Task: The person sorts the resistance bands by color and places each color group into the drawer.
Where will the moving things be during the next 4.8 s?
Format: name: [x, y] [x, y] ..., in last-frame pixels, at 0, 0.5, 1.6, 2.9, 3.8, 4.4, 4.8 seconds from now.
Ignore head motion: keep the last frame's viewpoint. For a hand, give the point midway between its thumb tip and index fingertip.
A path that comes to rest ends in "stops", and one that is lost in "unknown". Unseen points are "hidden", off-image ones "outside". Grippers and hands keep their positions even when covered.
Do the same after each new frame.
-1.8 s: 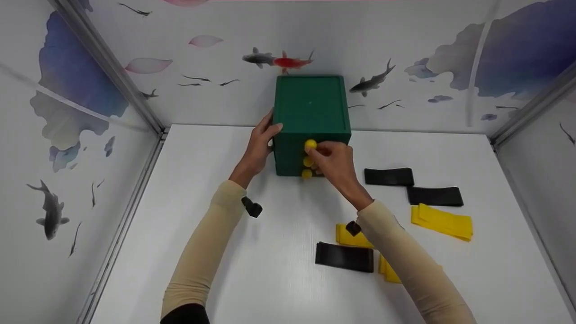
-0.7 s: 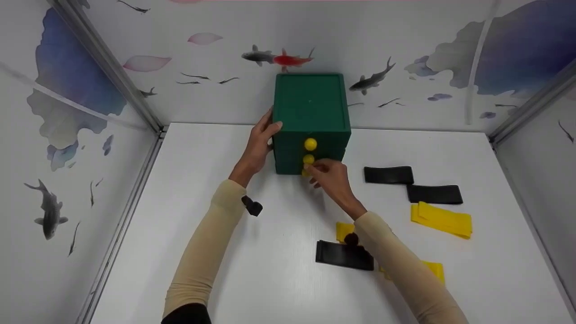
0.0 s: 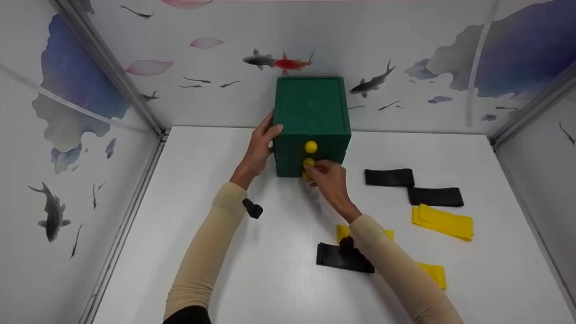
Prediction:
green drawer with yellow knob: [304, 161] [309, 168] [310, 185] stops
right hand: [312, 167] [310, 182] [311, 214] [368, 236] [371, 257] [365, 258] [358, 251]

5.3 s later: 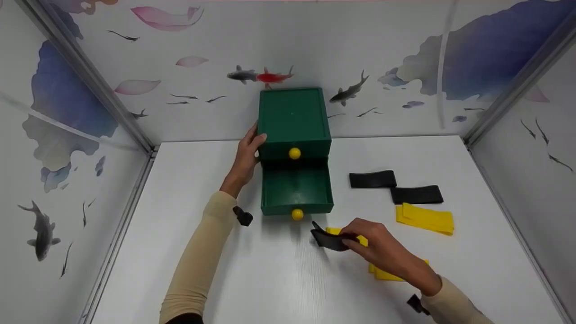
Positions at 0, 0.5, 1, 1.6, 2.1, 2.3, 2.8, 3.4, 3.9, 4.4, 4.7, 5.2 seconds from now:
black resistance band: [333, 239] [319, 215] [286, 203] [287, 177] [287, 173] [288, 174] [292, 174] [288, 175] stops
right hand: [344, 240] [336, 208] [304, 190] [305, 168] [307, 164] [308, 167] [311, 169] [351, 166] [370, 171] [378, 174] [387, 175] [393, 177]

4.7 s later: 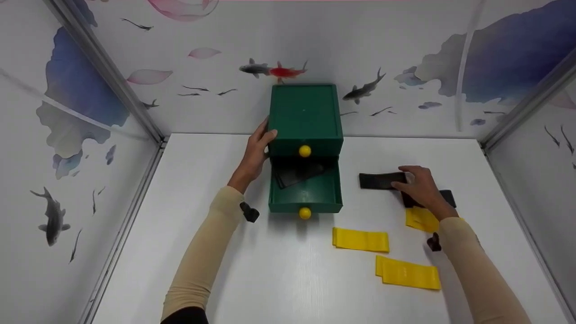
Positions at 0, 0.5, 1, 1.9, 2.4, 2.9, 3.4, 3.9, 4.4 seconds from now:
black resistance band: [383, 181] [383, 181] [382, 181] [378, 178] [375, 175] [370, 166] [354, 165] [329, 171] [305, 182]
right hand: [398, 177] [404, 180] [404, 180] [398, 173] [399, 167] [398, 158] [381, 158] [352, 164] [324, 176]

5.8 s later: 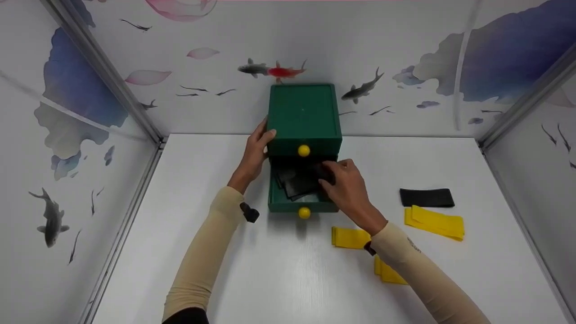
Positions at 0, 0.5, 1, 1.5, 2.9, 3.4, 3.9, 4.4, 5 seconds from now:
black resistance band: [427, 198] [427, 198] [427, 198] [427, 198] [417, 198] [419, 198] [418, 195] [412, 187] [397, 183]
right hand: [325, 173] [347, 172] [385, 172] [409, 177] [448, 194] [449, 194] [448, 188] [445, 178] [436, 169]

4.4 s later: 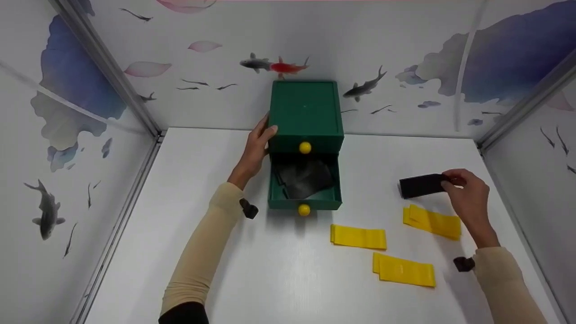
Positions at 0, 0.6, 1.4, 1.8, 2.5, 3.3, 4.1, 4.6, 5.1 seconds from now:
black resistance band: [424, 185] [416, 177] [384, 163] [360, 160] [327, 168] [297, 180] [293, 186] [299, 191] [306, 190]
right hand: [445, 178] [436, 169] [400, 153] [380, 149] [344, 153] [306, 167] [305, 177] [318, 186] [333, 188]

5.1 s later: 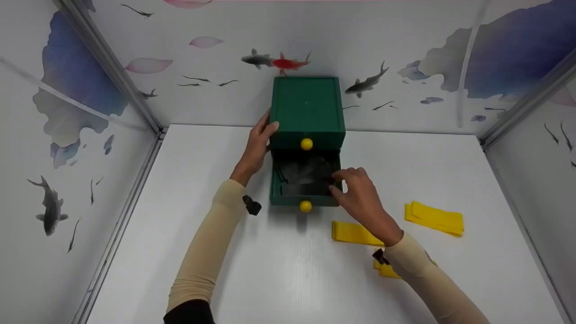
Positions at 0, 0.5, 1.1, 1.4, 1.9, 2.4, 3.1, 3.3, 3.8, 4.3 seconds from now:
green drawer with yellow knob: [306, 183] [306, 183] [306, 183] [306, 183] [307, 182] [306, 181] [308, 176] [307, 173] [306, 167] [306, 161]
right hand: [335, 184] [340, 198] [323, 214] [319, 213] [310, 212] [308, 210] [310, 199] [310, 195] [308, 180] [308, 168]

